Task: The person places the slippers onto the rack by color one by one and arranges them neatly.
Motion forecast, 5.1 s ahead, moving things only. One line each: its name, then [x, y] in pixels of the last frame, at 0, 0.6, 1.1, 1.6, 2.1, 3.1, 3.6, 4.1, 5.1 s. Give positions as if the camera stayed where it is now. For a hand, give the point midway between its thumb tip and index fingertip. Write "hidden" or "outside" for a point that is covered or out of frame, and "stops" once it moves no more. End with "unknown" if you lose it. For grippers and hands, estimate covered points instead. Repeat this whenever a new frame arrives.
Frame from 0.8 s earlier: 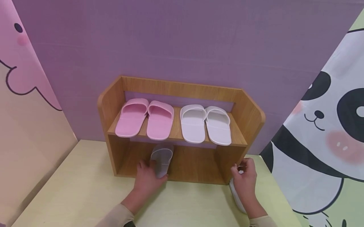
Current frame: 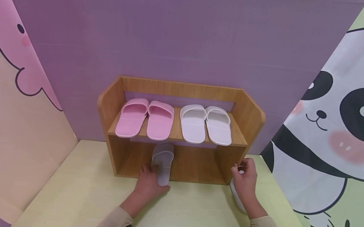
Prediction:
left hand: [171, 174] [168, 174] [146, 169] [121, 162] [121, 151] stops
right hand: [242, 161] [243, 161] [242, 161] [243, 162] [242, 162] [242, 161] [243, 178] [239, 189] [241, 191]

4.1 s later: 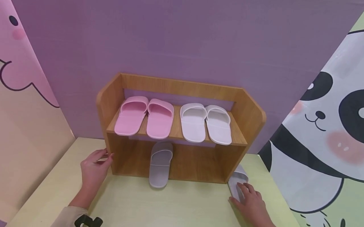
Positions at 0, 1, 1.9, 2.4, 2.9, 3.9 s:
light gray slipper: [239, 187] [239, 186] [244, 176] [250, 169] [257, 160] [272, 147]
right hand: [237, 188] [239, 189] [244, 179] [248, 174] [254, 169] [268, 164]

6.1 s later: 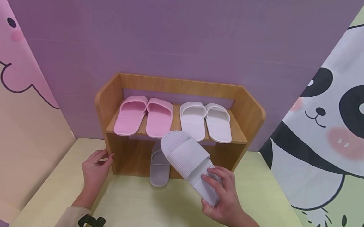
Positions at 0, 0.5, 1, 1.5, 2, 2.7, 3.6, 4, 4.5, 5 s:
light gray slipper: [191, 165] [178, 173] [177, 172] [185, 166] [193, 162] [191, 160] [184, 161] stops
right hand: [209, 185] [199, 190] [196, 188] [199, 181] [202, 173] [196, 167] [189, 168] [186, 171] stops

